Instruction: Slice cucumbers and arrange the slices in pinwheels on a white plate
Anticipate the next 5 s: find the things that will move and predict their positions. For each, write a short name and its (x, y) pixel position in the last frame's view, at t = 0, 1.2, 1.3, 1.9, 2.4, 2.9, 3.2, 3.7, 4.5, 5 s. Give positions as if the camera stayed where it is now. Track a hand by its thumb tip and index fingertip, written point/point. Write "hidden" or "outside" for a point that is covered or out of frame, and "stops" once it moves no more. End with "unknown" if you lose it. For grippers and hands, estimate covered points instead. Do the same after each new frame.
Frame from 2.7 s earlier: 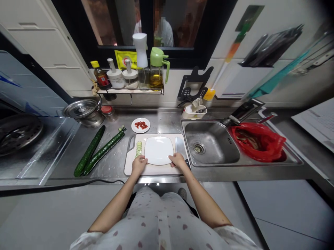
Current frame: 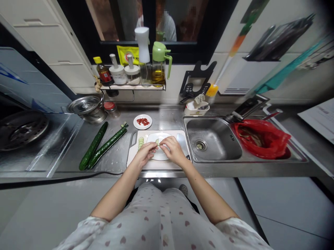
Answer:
thin cucumber slice: (158, 144) (158, 142) (159, 143) (159, 137) stops
left hand: (158, 143)/(157, 145) (160, 144)/(157, 144) (161, 143)/(158, 143) (160, 139)/(158, 138) (158, 138)/(158, 137) (158, 137)/(158, 135) (158, 137)/(158, 134) (158, 137)/(158, 134) (155, 138)/(155, 137) (139, 149)/(137, 149)
right hand: (161, 145)/(159, 146) (160, 146)/(159, 147) (161, 145)/(160, 146) (162, 139)/(161, 140) (161, 140)/(161, 140) (161, 140)/(160, 140) (161, 139)/(160, 139) (161, 140)/(161, 140) (163, 141)/(163, 141) (166, 144)/(165, 143)

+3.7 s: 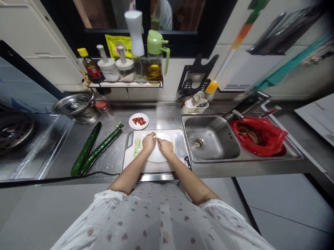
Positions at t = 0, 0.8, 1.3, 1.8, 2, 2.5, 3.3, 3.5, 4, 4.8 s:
thin cucumber slice: (136, 155) (136, 155) (136, 155) (137, 154) (136, 154) (141, 152) (152, 146) (152, 146) (152, 145) (156, 144)
left hand: (155, 137)/(156, 135) (152, 139)/(152, 137) (135, 151)/(133, 151) (136, 156)/(133, 154) (136, 156)/(132, 155) unknown
right hand: (159, 141)/(158, 141) (161, 142)/(161, 141) (164, 145)/(163, 143) (164, 147)/(163, 145) (165, 148)/(163, 146) (161, 148)/(160, 147) (155, 145)/(153, 146) (155, 146)/(153, 146) (154, 147)/(154, 148) (160, 144)/(160, 143)

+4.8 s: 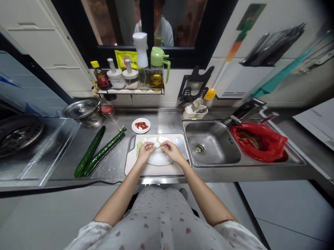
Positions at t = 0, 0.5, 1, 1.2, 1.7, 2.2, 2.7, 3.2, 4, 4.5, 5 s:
left hand: (157, 147)/(153, 144) (158, 145)/(156, 142) (157, 144)/(156, 141) (157, 143)/(157, 141) (157, 143)/(156, 141) (158, 142)/(156, 141) (157, 142)/(156, 140) (156, 142)/(155, 141) (151, 141)/(150, 141) (136, 148)/(136, 148) (135, 154)/(134, 154)
right hand: (161, 147)/(161, 146) (163, 143)/(162, 143) (163, 141)/(161, 142) (163, 140)/(161, 141) (162, 139)/(161, 141) (162, 140)/(161, 140) (163, 140)/(161, 140) (164, 141)/(163, 141) (166, 143)/(165, 143) (163, 148)/(162, 148) (163, 148)/(161, 147)

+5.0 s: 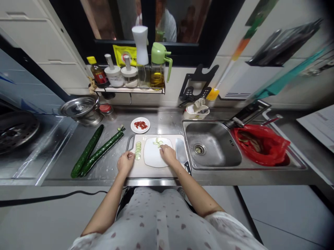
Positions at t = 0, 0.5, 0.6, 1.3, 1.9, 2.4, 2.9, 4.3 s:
thin cucumber slice: (138, 158) (138, 158) (138, 158) (137, 157) (137, 156) (141, 154) (151, 157) (159, 155)
left hand: (133, 154)/(132, 155) (138, 156)/(134, 158) (138, 157)/(134, 158) (138, 158)/(134, 159) (137, 157)/(134, 158) (140, 152)/(139, 152) (152, 156)/(150, 153) (160, 154)/(156, 151)
right hand: (162, 149)/(160, 147) (164, 148)/(163, 146) (164, 148)/(163, 145) (161, 153)/(159, 150) (163, 162)/(160, 159) (164, 159)/(161, 157) (153, 154)/(152, 155) (161, 154)/(161, 155)

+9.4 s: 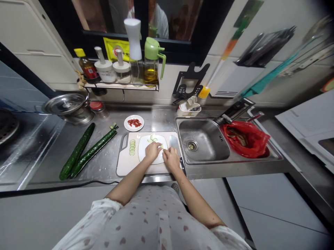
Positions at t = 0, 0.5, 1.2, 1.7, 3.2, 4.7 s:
thin cucumber slice: (132, 153) (132, 153) (132, 153) (132, 153) (131, 153) (148, 152)
left hand: (161, 147)/(161, 144) (161, 147)/(161, 144) (161, 148)/(162, 145) (161, 148)/(162, 145) (133, 153)/(129, 153) (146, 149)/(149, 156)
right hand: (164, 153)/(163, 151) (163, 152)/(163, 150) (164, 153)/(164, 151) (164, 153)/(164, 151) (164, 155)/(161, 153) (151, 151)/(151, 152)

